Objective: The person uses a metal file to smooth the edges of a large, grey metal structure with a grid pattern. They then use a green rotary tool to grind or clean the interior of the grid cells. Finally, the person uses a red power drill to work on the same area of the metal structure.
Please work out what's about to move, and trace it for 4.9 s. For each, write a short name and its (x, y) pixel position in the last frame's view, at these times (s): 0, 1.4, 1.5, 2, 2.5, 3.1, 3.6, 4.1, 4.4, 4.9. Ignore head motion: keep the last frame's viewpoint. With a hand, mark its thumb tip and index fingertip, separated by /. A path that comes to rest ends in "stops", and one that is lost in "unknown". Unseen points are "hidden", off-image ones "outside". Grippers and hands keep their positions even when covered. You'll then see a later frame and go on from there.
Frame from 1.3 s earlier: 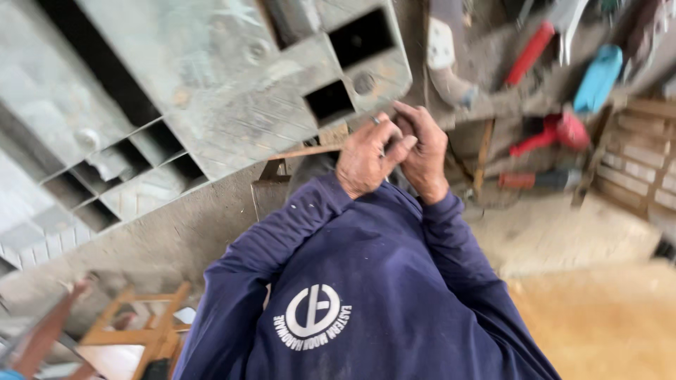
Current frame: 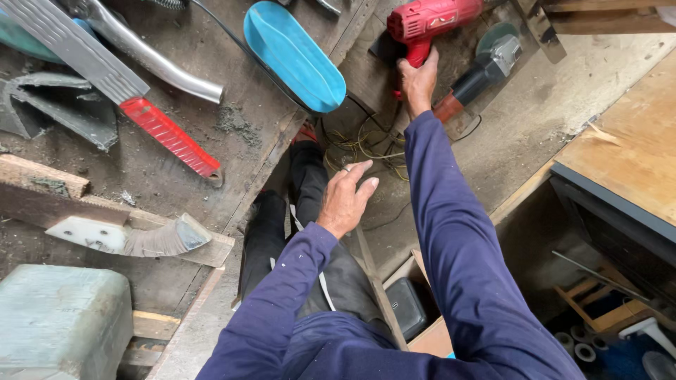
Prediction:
red heat gun: (431, 21) outside outside outside outside outside outside outside stops
left hand: (375, 181)/(369, 162) outside outside outside outside outside outside outside stops
right hand: (403, 58)/(434, 39) outside outside outside outside outside outside outside outside outside

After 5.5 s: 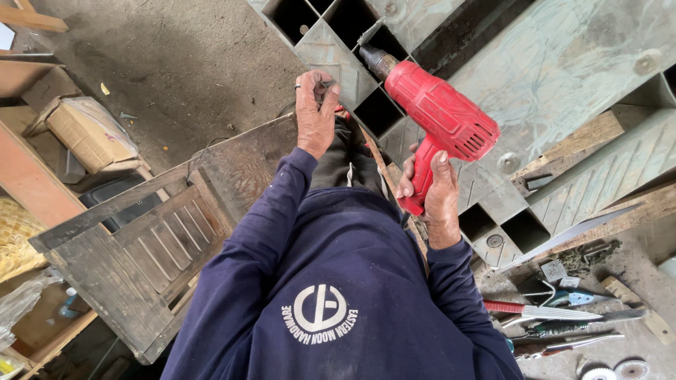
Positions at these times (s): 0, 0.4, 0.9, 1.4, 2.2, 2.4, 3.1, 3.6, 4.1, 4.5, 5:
red heat gun: (437, 114) (437, 116) (440, 111) (439, 109) (436, 88) (437, 85) (436, 85) (436, 83) (441, 84) stops
small dark grey strip: (320, 92) (321, 92) (321, 88) hidden hidden hidden outside outside outside stops
left hand: (336, 89)/(330, 81) (337, 93)/(331, 85) (338, 87)/(333, 82) (357, 7)/outside (354, 16)/(367, 2) (354, 16)/(366, 2) (354, 15)/(366, 3) (354, 16)/(365, 2) (354, 17)/(365, 2) stops
right hand: (448, 152)/(415, 147) (450, 157)/(417, 150) (453, 152)/(417, 145) (438, 147)/(417, 137) (431, 122)/(405, 117) (434, 120)/(407, 116) (432, 120)/(404, 114) (431, 118)/(407, 106) (435, 120)/(410, 111) (438, 123)/(411, 112) (441, 120)/(409, 113)

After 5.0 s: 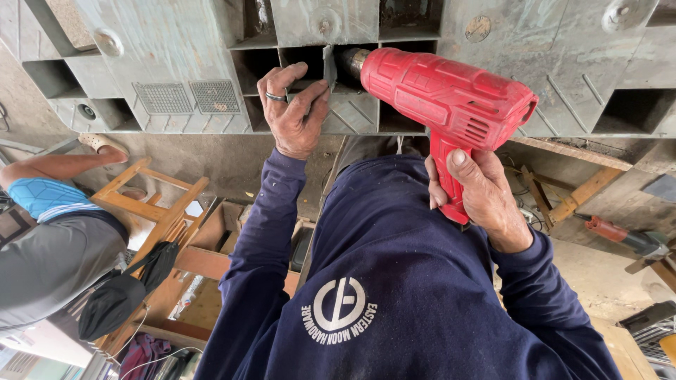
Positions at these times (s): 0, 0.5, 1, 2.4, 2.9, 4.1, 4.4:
red heat gun: (444, 99) (445, 98) (447, 101) (482, 89) (488, 85) (497, 80) (497, 77)
left hand: (327, 94)/(323, 83) (327, 94)/(322, 84) (328, 91)/(320, 78) (388, 123)/(373, 131) (394, 122)/(379, 130) stops
right hand: (460, 152)/(431, 141) (462, 153)/(432, 133) (455, 155)/(436, 139) (497, 148)/(488, 125) (508, 143)/(495, 118) (519, 132)/(501, 120) (520, 130)/(502, 117)

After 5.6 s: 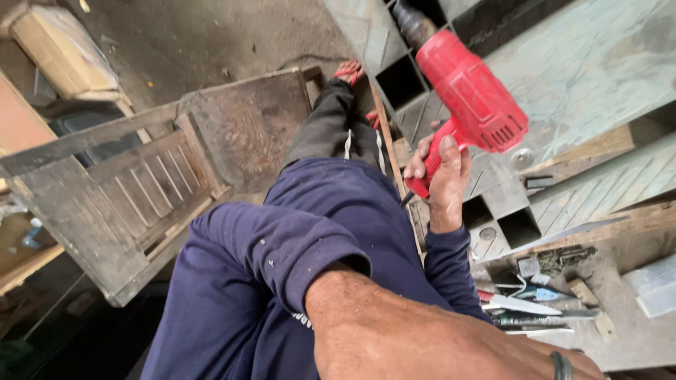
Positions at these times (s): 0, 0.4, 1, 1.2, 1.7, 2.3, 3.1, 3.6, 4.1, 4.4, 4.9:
red heat gun: (467, 95) (455, 103) (451, 98) (452, 94) stops
left hand: outside/(508, 375) (465, 254)/(489, 230) (391, 98)/(388, 87) (419, 123)/(413, 114) (426, 134)/(426, 123) (422, 130)/(425, 120) (426, 130)/(429, 116) (425, 131)/(428, 120) (347, 105)/(133, 136) (398, 111)/(367, 126) (422, 112)/(431, 112)
right hand: (450, 138)/(438, 126) (438, 146)/(427, 136) (439, 141)/(425, 129) (436, 138)/(421, 135) (430, 142)/(418, 130) (429, 141)/(418, 128) (435, 136)/(418, 124) (432, 138)/(417, 131) (432, 139)/(423, 126) (428, 139)/(419, 126) (429, 136)/(418, 130)

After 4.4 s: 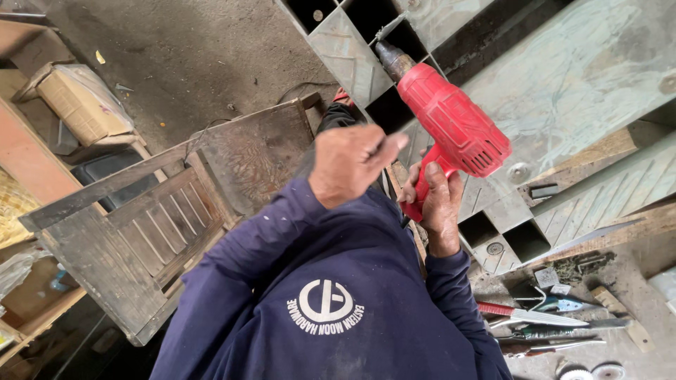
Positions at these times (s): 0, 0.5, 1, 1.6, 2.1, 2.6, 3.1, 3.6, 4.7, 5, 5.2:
red heat gun: (450, 122) (451, 123) (451, 124) (452, 125) (456, 136) (461, 140) (461, 141) (459, 143) (464, 141) (480, 153) (485, 151)
left hand: (404, 141)/(376, 154) (427, 140)/(436, 141) (428, 139)/(432, 144) (421, 140)/(422, 145) (422, 147)/(422, 151) (431, 149)/(430, 154) (431, 150)/(428, 157) (431, 148)/(427, 155) (405, 159)/(428, 140) (368, 246)/(400, 222) (373, 264)/(403, 241)
right hand: (433, 165)/(426, 153) (434, 163)/(424, 157) (436, 161)/(421, 162) (433, 163)/(415, 156) (435, 168)/(420, 156) (441, 175)/(418, 164) (439, 175)/(420, 164) (436, 176)/(420, 165) (454, 180)/(434, 165) (475, 193)/(453, 178) (478, 193)/(456, 178)

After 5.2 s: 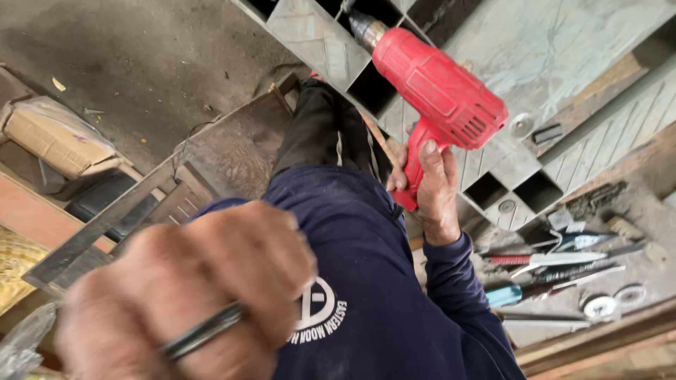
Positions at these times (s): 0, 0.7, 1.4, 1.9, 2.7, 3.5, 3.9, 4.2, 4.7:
red heat gun: (435, 91) (446, 87) (420, 86) (425, 82) (427, 83) (424, 72) (425, 65) (418, 53) (413, 59)
left hand: (237, 275)/(254, 245) (356, 116)/(362, 100) (299, 49)/(262, 32) (293, 42)/(253, 21) (298, 34)/(257, 13) (300, 30)/(251, 10) outside outside outside
right hand: (433, 142)/(414, 128) (439, 142)/(422, 124) (414, 134)/(397, 123) (426, 128)/(399, 121) (423, 131)/(398, 122) (422, 121)/(396, 113) (418, 112)/(394, 106) (408, 99)/(385, 99) (401, 102)/(382, 93)

